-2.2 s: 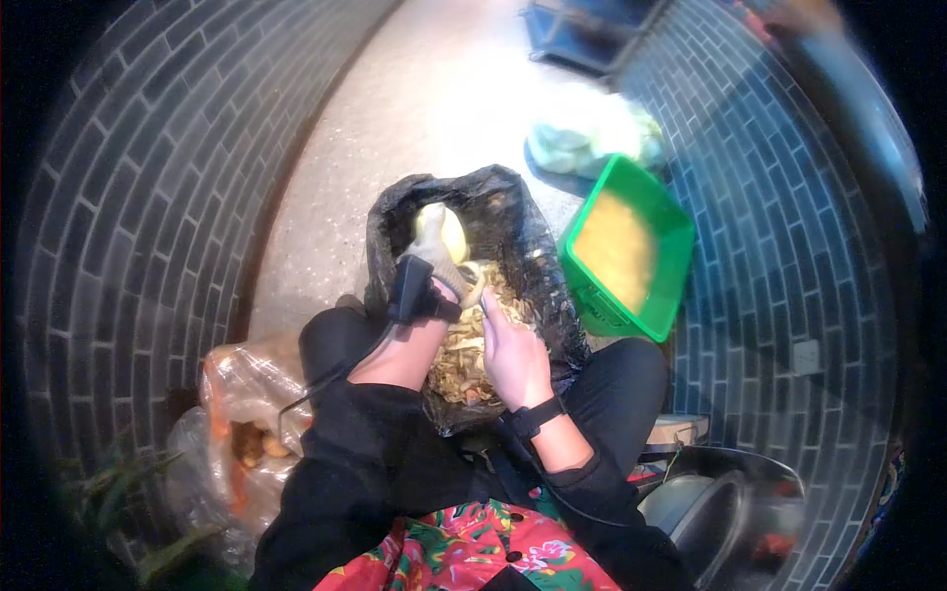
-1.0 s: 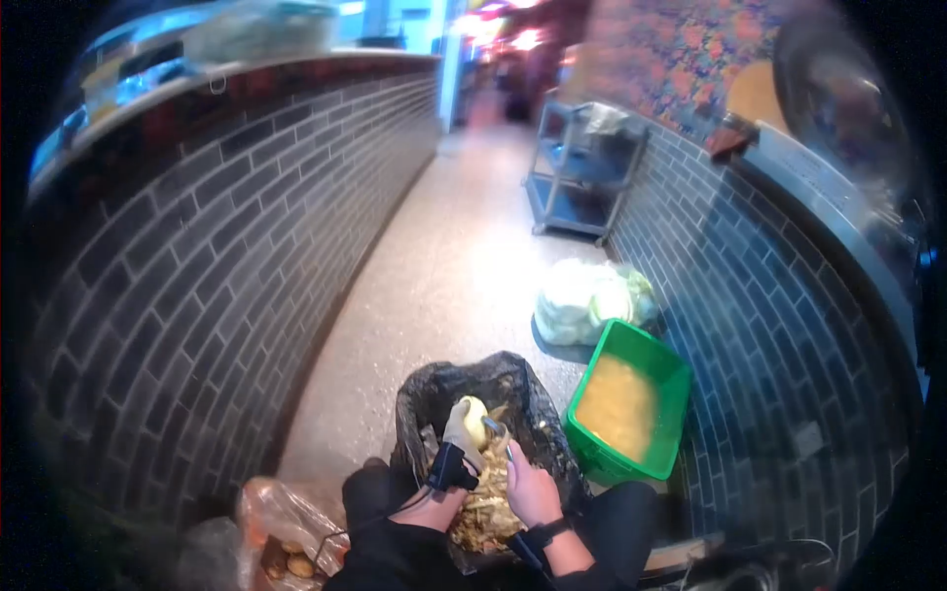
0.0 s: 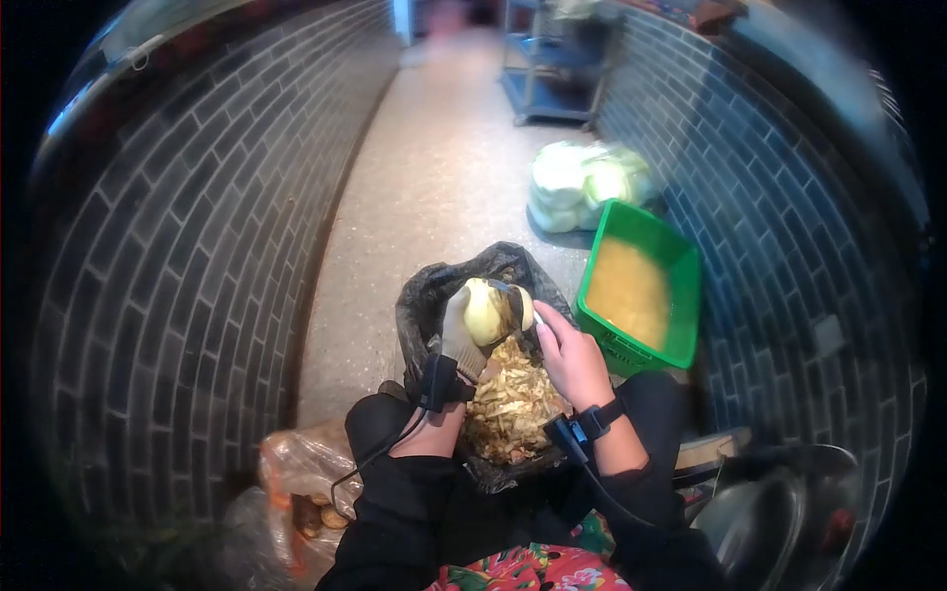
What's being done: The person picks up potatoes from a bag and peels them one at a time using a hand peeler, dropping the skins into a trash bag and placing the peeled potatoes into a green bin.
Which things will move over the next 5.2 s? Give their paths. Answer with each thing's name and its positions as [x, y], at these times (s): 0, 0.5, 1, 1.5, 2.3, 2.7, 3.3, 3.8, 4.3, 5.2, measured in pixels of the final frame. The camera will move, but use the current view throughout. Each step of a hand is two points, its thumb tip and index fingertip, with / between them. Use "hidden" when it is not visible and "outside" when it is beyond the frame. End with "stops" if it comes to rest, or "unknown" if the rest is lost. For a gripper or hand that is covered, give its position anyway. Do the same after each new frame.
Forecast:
partly peeled potato: [482, 312] [475, 316] [483, 309] [478, 317] [487, 313] [480, 315] [498, 320] [511, 335] [498, 325] [486, 305]
metal hand peeler: [528, 307] [511, 333] [537, 312] [517, 336] [526, 312] [512, 327] [543, 295] [530, 325] [543, 301] [549, 311]
left hand: [459, 288]/[492, 285] [457, 294]/[480, 295] [460, 287]/[490, 287] [463, 292]/[483, 299] [465, 287]/[488, 287] [454, 290]/[478, 291] [476, 294]/[501, 296] [517, 313]/[521, 312] [486, 297]/[503, 305] [465, 275]/[488, 281]
right hand: [542, 328]/[539, 305] [522, 358]/[519, 332] [550, 334]/[547, 310] [524, 365]/[526, 338] [537, 339]/[536, 312] [519, 362]/[520, 332] [552, 323]/[549, 313] [536, 350]/[543, 335] [560, 323]/[554, 306] [560, 336]/[554, 310]

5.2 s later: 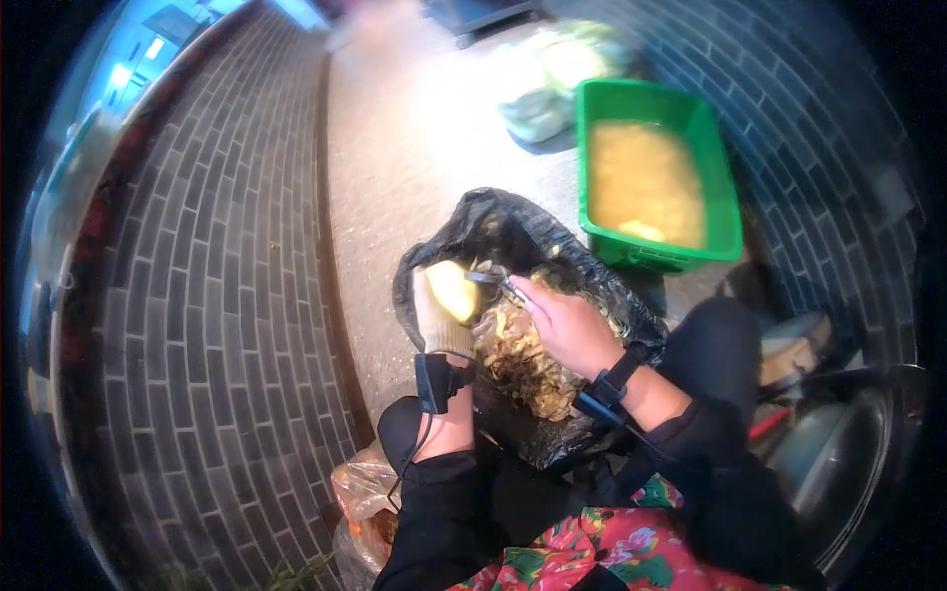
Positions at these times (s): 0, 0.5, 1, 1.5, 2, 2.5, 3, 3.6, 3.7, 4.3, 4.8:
partly peeled potato: [451, 291] [444, 300] [442, 291] [431, 298] [430, 289] [422, 296] [427, 288] [434, 285] [436, 285] [421, 286] [430, 288]
metal hand peeler: [507, 285] [488, 315] [501, 295] [486, 333] [495, 300] [474, 331] [478, 306] [485, 296] [486, 301] [481, 297] [479, 313]
left hand: [413, 271]/[444, 263] [406, 288]/[439, 280] [404, 279]/[439, 269] [399, 288]/[431, 281] [398, 284]/[435, 265] [392, 298]/[432, 274] [403, 284]/[432, 267] [399, 282]/[439, 259] [400, 288]/[439, 261] [398, 283]/[423, 265] [401, 290]/[435, 268]
right hand: [530, 311]/[515, 280] [507, 346]/[495, 311] [519, 323]/[507, 294] [504, 362]/[495, 326] [516, 326]/[502, 301] [494, 366]/[483, 329] [501, 344]/[492, 303] [507, 326]/[497, 287] [504, 341]/[492, 303] [508, 333]/[495, 296] [499, 358]/[487, 317]

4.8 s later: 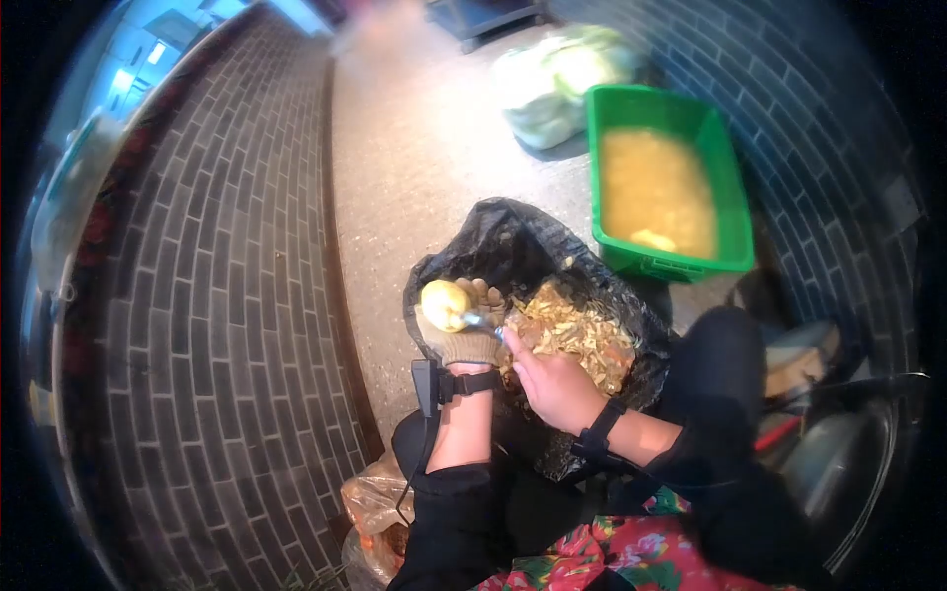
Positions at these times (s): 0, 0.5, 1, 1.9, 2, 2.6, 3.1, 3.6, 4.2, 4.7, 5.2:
partly peeled potato: [445, 304] [449, 301] [451, 305] [511, 311] [503, 317] [470, 325] [458, 339] [455, 341] [447, 343] [452, 335] [446, 349]
metal hand peeler: [497, 331] [505, 314] [497, 351] [509, 331] [499, 336] [474, 334] [463, 346] [460, 345] [453, 346] [456, 338] [452, 351]
left hand: [415, 307]/[451, 284] [409, 304]/[450, 284] [423, 304]/[464, 291] [514, 309]/[514, 300] [506, 312]/[507, 305] [454, 311]/[475, 308] [441, 324]/[456, 315] [434, 325]/[443, 313] [428, 329]/[433, 315] [425, 319]/[437, 310] [427, 338]/[440, 320]
right hand: [517, 377]/[505, 335] [525, 353]/[517, 313] [514, 385]/[512, 344] [523, 348]/[529, 332] [523, 348]/[529, 339] outside outside outside outside outside outside

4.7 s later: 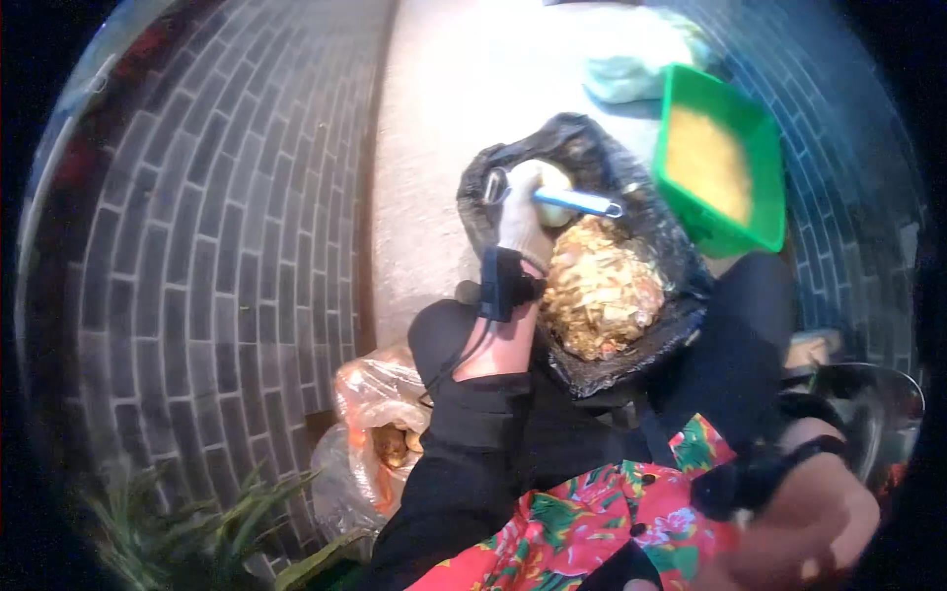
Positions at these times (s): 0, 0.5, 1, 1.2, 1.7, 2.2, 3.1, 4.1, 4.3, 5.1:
partly peeled potato: [547, 192] [553, 193] [549, 192] [549, 192] [547, 193] [568, 189] [603, 162] [567, 151] [555, 155] [546, 146]
metal hand peeler: [550, 197] [558, 196] [555, 196] [553, 197] [551, 194] [580, 205] [660, 147] [626, 152] [615, 161] [595, 181]
left hand: [530, 166]/[535, 167] [543, 171]/[551, 166] [534, 165]/[548, 166] [533, 165]/[547, 166] [527, 167]/[542, 169] [573, 172]/[568, 163] [581, 129]/[605, 144] [538, 124]/[567, 133] [529, 131]/[553, 138] [514, 129]/[541, 129]
right hand: [686, 569]/[699, 550] [658, 576]/outside [504, 590]/[539, 577] outside [563, 557]/[633, 527] [611, 223]/[614, 223] [679, 166]/[664, 143] [648, 175]/[634, 150] [632, 188]/[621, 160] [614, 210]/[602, 184]

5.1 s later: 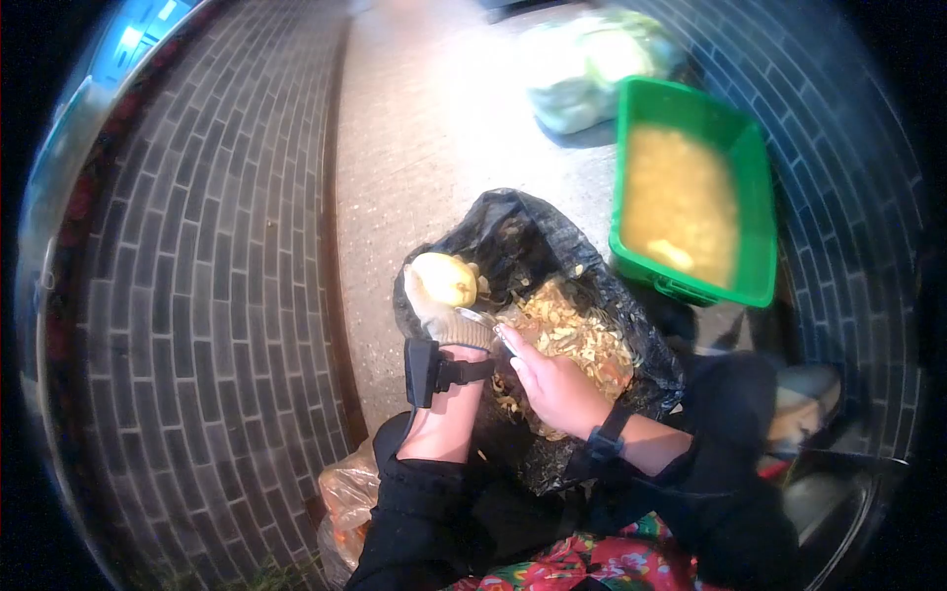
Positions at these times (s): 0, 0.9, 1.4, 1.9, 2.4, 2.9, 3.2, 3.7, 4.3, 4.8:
partly peeled potato: [445, 281] [449, 279] [453, 282] [449, 281] [451, 281] [452, 284] [463, 292] [443, 281] [441, 280] [453, 281]
metal hand peeler: [496, 329] [516, 305] [505, 323] [531, 286] [506, 329] [529, 292] [518, 309] [522, 300] [519, 301] [508, 331]
left hand: [403, 272]/[438, 257] [408, 264]/[437, 255] [422, 264]/[429, 263] [415, 263]/[442, 258] [413, 267]/[439, 265] [416, 265]/[444, 259] [425, 271]/[462, 266] [398, 270]/[438, 255] [393, 275]/[427, 254] [429, 275]/[468, 267]
right hand: [518, 365]/[507, 328] [538, 342]/[527, 305] [521, 365]/[514, 322] [554, 321]/[544, 286] [522, 358]/[513, 322] [550, 323]/[540, 287] [530, 350]/[528, 304] [541, 338]/[532, 295] [543, 338]/[532, 298] [520, 373]/[517, 325]

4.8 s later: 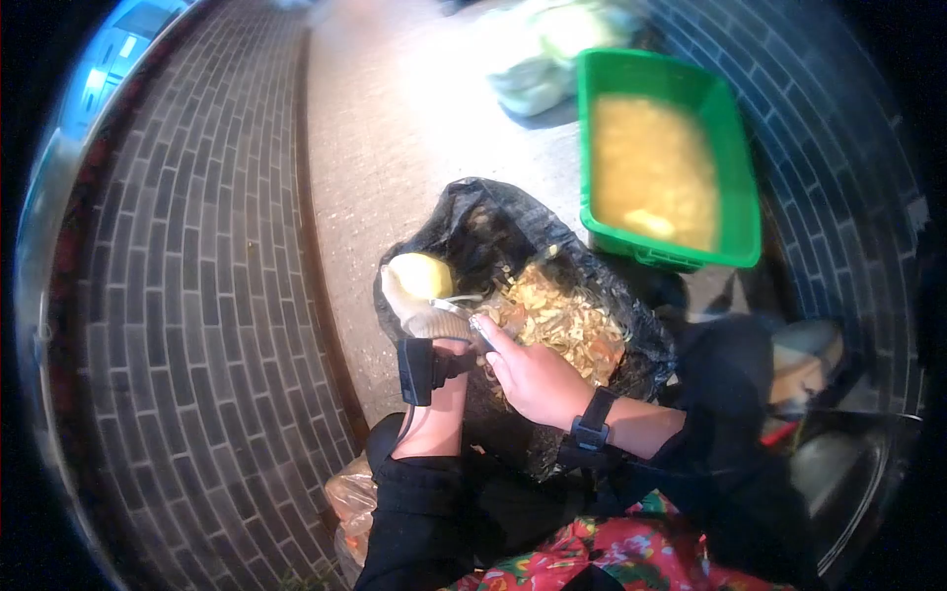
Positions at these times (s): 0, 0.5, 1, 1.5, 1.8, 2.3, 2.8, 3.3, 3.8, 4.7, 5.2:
partly peeled potato: [419, 278] [417, 275] [429, 279] [422, 275] [431, 280] [418, 281] [431, 277] [485, 327] [490, 326] [487, 323] [502, 328]
metal hand peeler: [476, 321] [496, 287] [483, 296] [483, 313] [492, 285] [475, 323] [503, 255] [562, 281] [541, 259] [567, 248] [581, 242]
left hand: [394, 275]/[433, 261] [374, 276]/[407, 255] [395, 262]/[399, 265] [382, 263]/[408, 258] [389, 265]/[423, 256] [386, 276]/[424, 266] [388, 258]/[424, 251] [490, 336]/[497, 300] [518, 354]/[498, 303] [512, 351]/[492, 293] [527, 361]/[511, 296]
right hand: [493, 362]/[485, 314] [515, 327]/[505, 286] [504, 340]/[497, 293] [508, 343]/[492, 307] [517, 323]/[506, 287] [492, 359]/[483, 314] [531, 298]/[522, 260] [552, 249]/[536, 262] [521, 278]/[554, 298] [524, 256]/[548, 281] [546, 239]/[559, 260]

